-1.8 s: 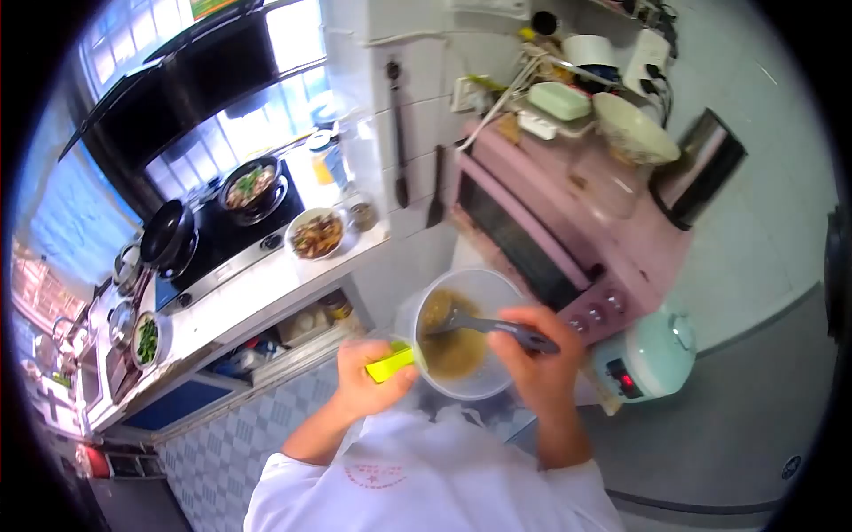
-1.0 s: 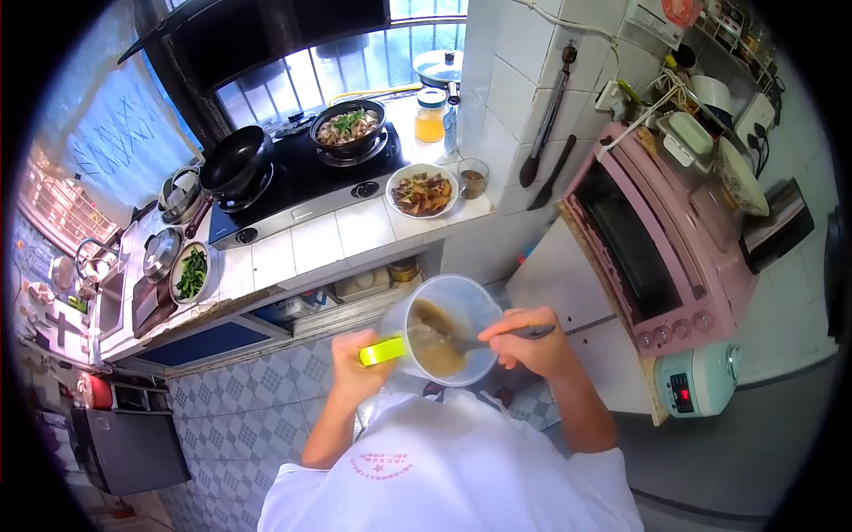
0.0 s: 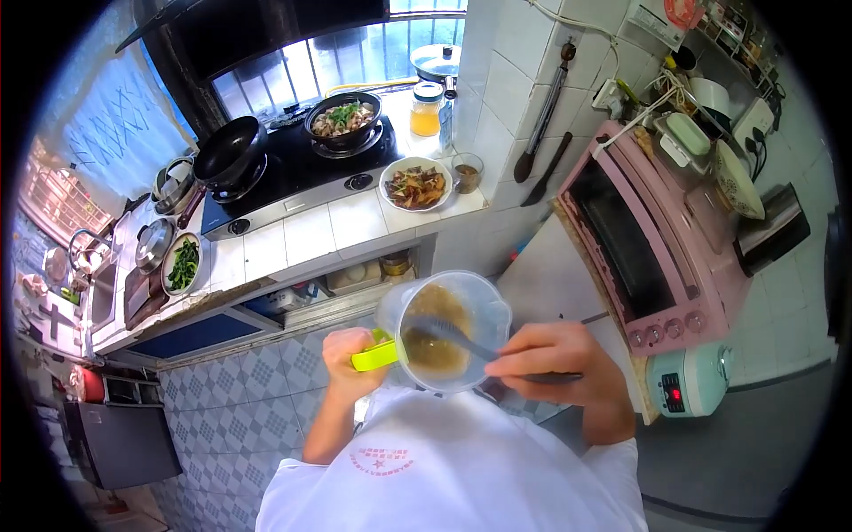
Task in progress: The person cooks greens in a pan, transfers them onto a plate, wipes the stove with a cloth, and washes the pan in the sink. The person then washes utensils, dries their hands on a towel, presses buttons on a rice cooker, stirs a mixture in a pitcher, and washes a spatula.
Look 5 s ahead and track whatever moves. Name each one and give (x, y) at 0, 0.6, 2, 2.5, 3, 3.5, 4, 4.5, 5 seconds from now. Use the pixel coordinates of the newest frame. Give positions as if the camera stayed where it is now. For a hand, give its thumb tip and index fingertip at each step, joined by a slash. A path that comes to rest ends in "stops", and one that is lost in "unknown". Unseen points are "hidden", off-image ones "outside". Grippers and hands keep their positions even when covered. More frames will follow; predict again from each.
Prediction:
clear plastic pitcher with green handle: (445, 331) (407, 302) (297, 218) (256, 226) (255, 232) (256, 234) (258, 234) stops
dark gray spatula: (487, 354) (460, 344) (300, 196) (241, 202) (235, 218) (240, 215) (257, 208) (206, 264) (87, 320)
left hand: (386, 346)/(372, 352) (362, 331)/(351, 344) (286, 244)/(286, 255) (243, 252)/(241, 260) (245, 256)/(240, 262) (244, 260)/(241, 262) (246, 262)/(241, 262) (200, 343)/(205, 339) (90, 333)/(98, 326)
right hand: (514, 381)/(497, 370) (498, 375)/(483, 361) (331, 201)/(315, 194) (255, 213)/(246, 206) (245, 231)/(236, 222) (252, 226)/(243, 218) (269, 208)/(268, 203) (215, 256)/(211, 260) (92, 316)/(94, 314)

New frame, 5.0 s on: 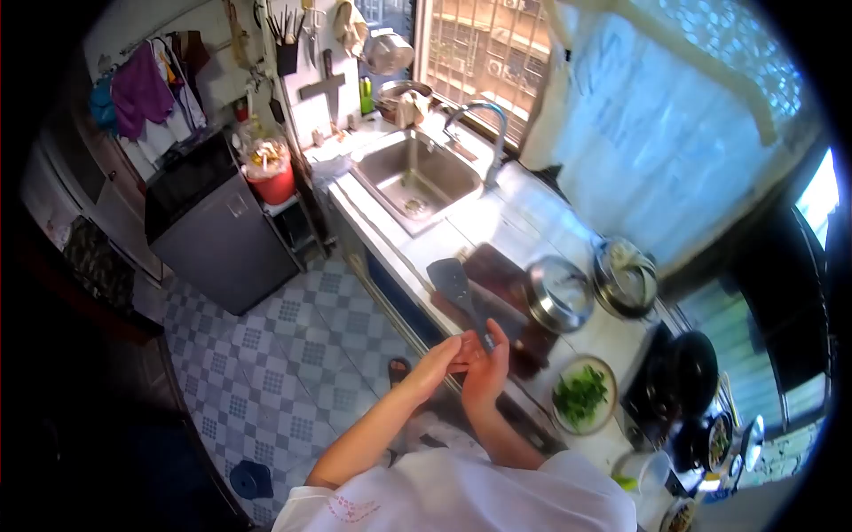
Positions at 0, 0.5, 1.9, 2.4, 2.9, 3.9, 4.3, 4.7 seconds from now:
dark gray spatula: (466, 303) (385, 184) (413, 165) (412, 181) (412, 182) (415, 169) (423, 182) (427, 183)
left hand: (455, 336)/(474, 344) (386, 196)/(390, 202) (412, 172)/(412, 175) (402, 183)/(399, 182) (405, 181)/(401, 181) (414, 159)/(419, 163) (415, 165)/(416, 181) (431, 179)/(435, 186)
right hand: (502, 347)/(491, 325) (418, 204)/(430, 197) (420, 179)/(425, 188) (426, 168)/(420, 176) (424, 173)/(426, 183) (425, 165)/(421, 165) (421, 176)/(422, 177) (426, 176)/(430, 173)

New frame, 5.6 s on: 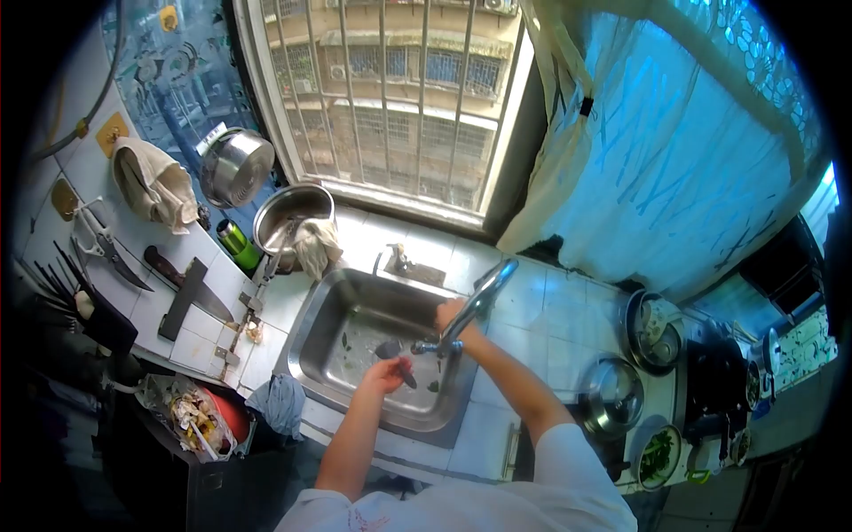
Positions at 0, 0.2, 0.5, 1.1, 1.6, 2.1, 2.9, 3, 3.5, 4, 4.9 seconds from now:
dark gray spatula: (398, 363) (396, 364) (387, 367) (383, 380) (352, 369) (346, 364) (311, 348) (272, 351) (366, 472) outside outside
left hand: (397, 358)/(404, 358) (395, 362)/(404, 360) (384, 368)/(395, 364) (386, 374)/(392, 372) (307, 375)/(308, 364) (266, 391)/(272, 386) (251, 395)/(257, 389) (251, 393)/(257, 388) (314, 429)/(316, 430) outside outside
right hand: (438, 320)/(441, 313) (468, 276)/(475, 267) (472, 279)/(482, 267) (409, 391)/(407, 403) (352, 376)/(360, 384) (346, 375)/(352, 384) (312, 370)/(318, 380) (277, 376)/(279, 388) (367, 488)/(373, 484) outside outside

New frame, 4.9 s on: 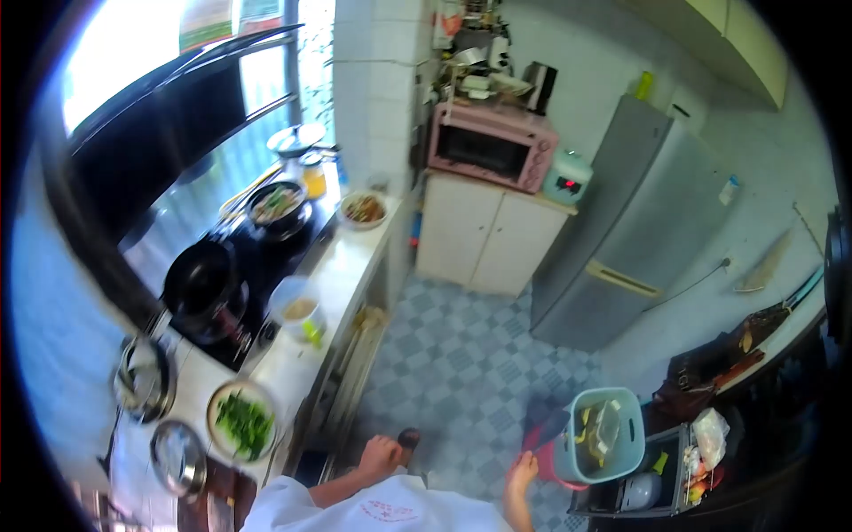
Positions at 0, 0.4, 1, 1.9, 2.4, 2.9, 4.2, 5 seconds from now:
dark gray spatula: (541, 439) (557, 311) (553, 173) (516, 89) (511, 92) (511, 90) (516, 87) hidden
left hand: (397, 452)/(396, 451) (436, 343)/(437, 342) (475, 236)/(474, 237) (481, 201)/(479, 202) (480, 198)/(478, 201) (482, 195)/(481, 197) (492, 227)/(486, 226) (430, 331)/(426, 336)
right hand: (528, 452)/(517, 459) (545, 376)/(541, 386) (556, 166)/(556, 168) (528, 81)/(527, 80) (527, 85)/(527, 86) (527, 80)/(528, 79) (526, 235)/(523, 234) (455, 282)/(446, 281)

